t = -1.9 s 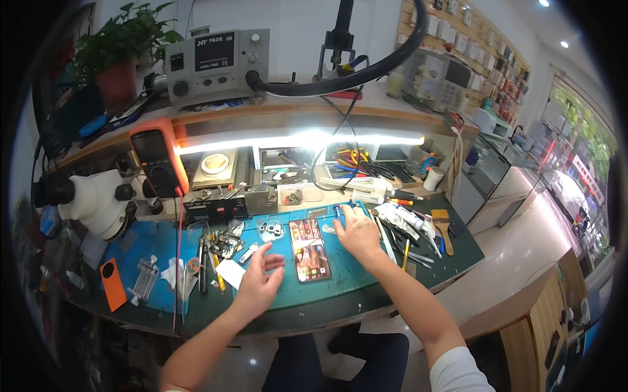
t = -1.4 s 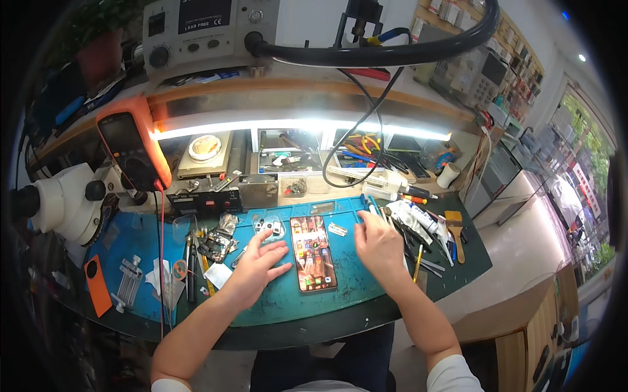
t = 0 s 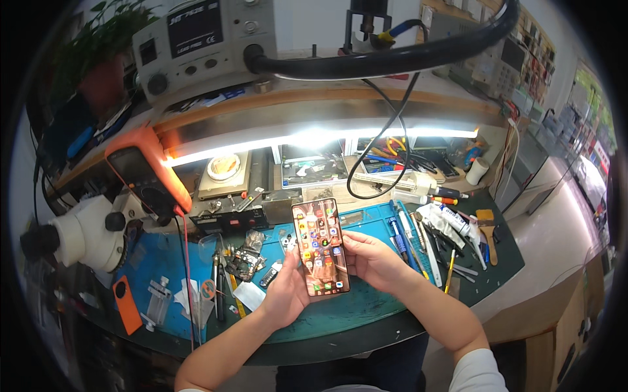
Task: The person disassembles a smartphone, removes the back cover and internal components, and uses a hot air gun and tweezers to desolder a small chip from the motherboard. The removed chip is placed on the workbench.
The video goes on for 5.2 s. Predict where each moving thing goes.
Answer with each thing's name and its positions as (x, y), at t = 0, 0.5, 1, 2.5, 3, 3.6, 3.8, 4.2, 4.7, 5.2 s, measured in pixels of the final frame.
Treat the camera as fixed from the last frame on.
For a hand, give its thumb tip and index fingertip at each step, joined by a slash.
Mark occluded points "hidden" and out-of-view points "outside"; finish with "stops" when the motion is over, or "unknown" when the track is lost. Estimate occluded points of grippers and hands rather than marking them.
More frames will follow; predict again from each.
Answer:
right hand: (344, 238)/(323, 235) (339, 245)/(316, 243) stops

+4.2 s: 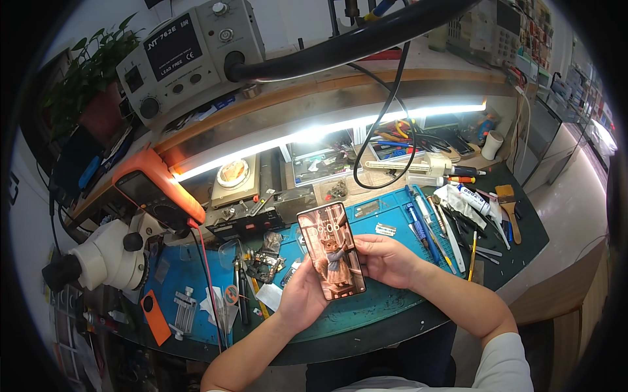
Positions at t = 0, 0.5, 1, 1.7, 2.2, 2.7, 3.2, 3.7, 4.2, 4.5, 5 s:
smartphone with open back: (332, 251) (331, 251) (331, 251) (335, 251) (337, 252) (324, 246) (360, 282) (360, 286) (360, 286) (360, 287) (362, 282)
thin metal pry tool: hidden hidden hidden hidden hidden hidden (437, 218) (437, 218) (445, 195) (432, 220) (371, 257)

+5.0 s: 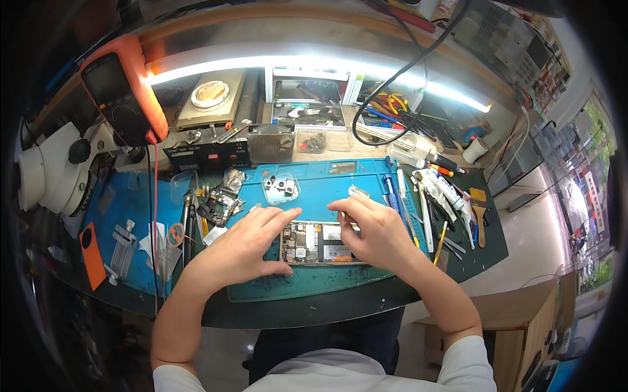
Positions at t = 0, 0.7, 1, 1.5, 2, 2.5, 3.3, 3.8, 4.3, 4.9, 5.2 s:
blue precision screwdriver: (391, 194) (391, 194) (391, 194) (389, 184) (404, 169) (403, 170) (410, 174) stops
thin metal pry tool: (342, 218) (363, 190) (420, 172) hidden hidden hidden hidden hidden hidden hidden hidden
left hand: (286, 261)/(301, 208) (312, 229)/(329, 203) (309, 231)/(327, 204) (306, 233)/(333, 208) (307, 230)/(333, 208) (310, 228)/(331, 209) (304, 234)/(330, 207) (306, 230)/(331, 211) (306, 225)/(322, 203) (300, 299)/(311, 239) (302, 299)/(313, 239)
right hand: (349, 218)/(337, 204) (367, 193)/(363, 181) (418, 174)/(418, 168) (379, 190)/(393, 189) (389, 175)/(398, 179) (386, 176)/(394, 178) (385, 180)/(389, 154) stops

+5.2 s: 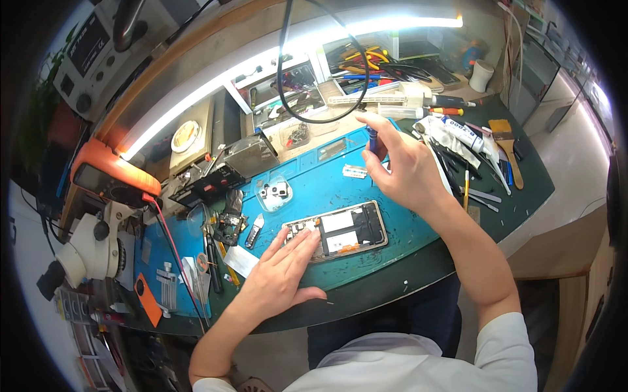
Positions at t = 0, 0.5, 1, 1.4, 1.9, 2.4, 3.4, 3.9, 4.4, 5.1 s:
blue precision screwdriver: (374, 142) (298, 201) (283, 209) (297, 216) (295, 221) (290, 228) (285, 233) (289, 230) (291, 228) (297, 208)
left hand: (324, 295)/(317, 235) (281, 223)/(282, 207) (286, 227)/(285, 198) (282, 232)/(292, 198) (293, 251)/(297, 215) (292, 253)/(296, 215) (259, 233)/(252, 196) (261, 234)/(253, 197) (267, 237)/(262, 202) (306, 243)/(301, 233)
right hand: (371, 152)/(363, 117) (309, 209)/(280, 171) (296, 212)/(271, 177) (306, 223)/(282, 186) (304, 229)/(279, 196) (301, 237)/(271, 208) (305, 235)/(267, 212) (305, 240)/(271, 207) (305, 243)/(272, 206) (308, 218)/(292, 159)

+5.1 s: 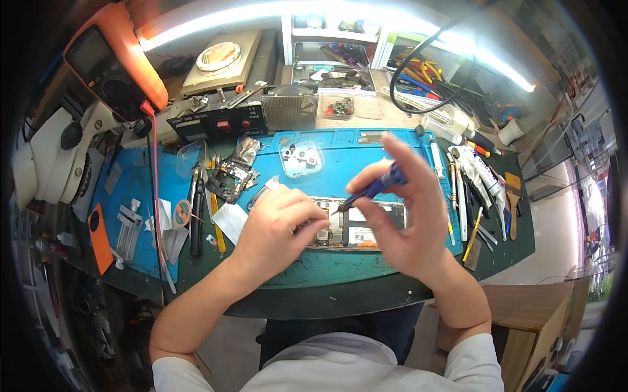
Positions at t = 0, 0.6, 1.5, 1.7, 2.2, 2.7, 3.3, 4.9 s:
smartphone with open back: (353, 225) (353, 225) (353, 216) (350, 190) (332, 211) (320, 211) stops
blue precision screwdriver: (376, 187) (431, 173) (450, 195) stops
thin metal pry tool: (452, 182) (452, 182) (452, 182) (452, 182) (455, 173) (401, 203) (368, 207) (359, 203)
left hand: (319, 224)/(318, 212) (330, 171)/(339, 161) (300, 231)/(333, 167) (308, 200)/(287, 143) (336, 226)/(336, 199) (327, 214)/(329, 196) (326, 217)/(326, 197) (325, 217)/(323, 197)
right hand: (359, 201)/(385, 131) (425, 185)/(431, 151) (363, 204)/(356, 190) (364, 196)/(354, 183) (436, 194)/(443, 195) (396, 209)/(396, 194) (337, 215)/(360, 201) (357, 208)/(366, 205)

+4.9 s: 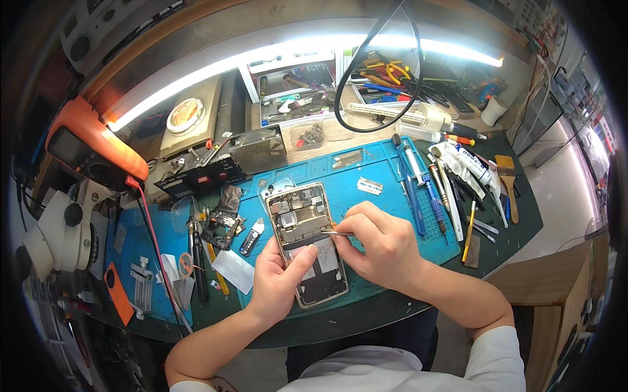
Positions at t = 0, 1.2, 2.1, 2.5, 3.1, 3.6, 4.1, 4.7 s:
thin metal pry tool: (339, 232) (332, 247) (334, 237) (333, 235) (337, 237) (340, 238) (339, 276) (402, 234)
left hand: (311, 250)/(308, 230) (316, 252)/(314, 248) (311, 251)/(281, 202) (313, 252)/(285, 203) (313, 253)/(282, 202) (305, 237)/(299, 214) (304, 248)/(292, 214) (307, 260)/(289, 221)
right hand: (340, 236)/(347, 232) (335, 249)/(341, 245) (338, 239)/(341, 234) (345, 239)/(343, 235) (342, 237)/(344, 231) (338, 243)/(337, 231) (335, 262)/(322, 249) (352, 269)/(330, 260)

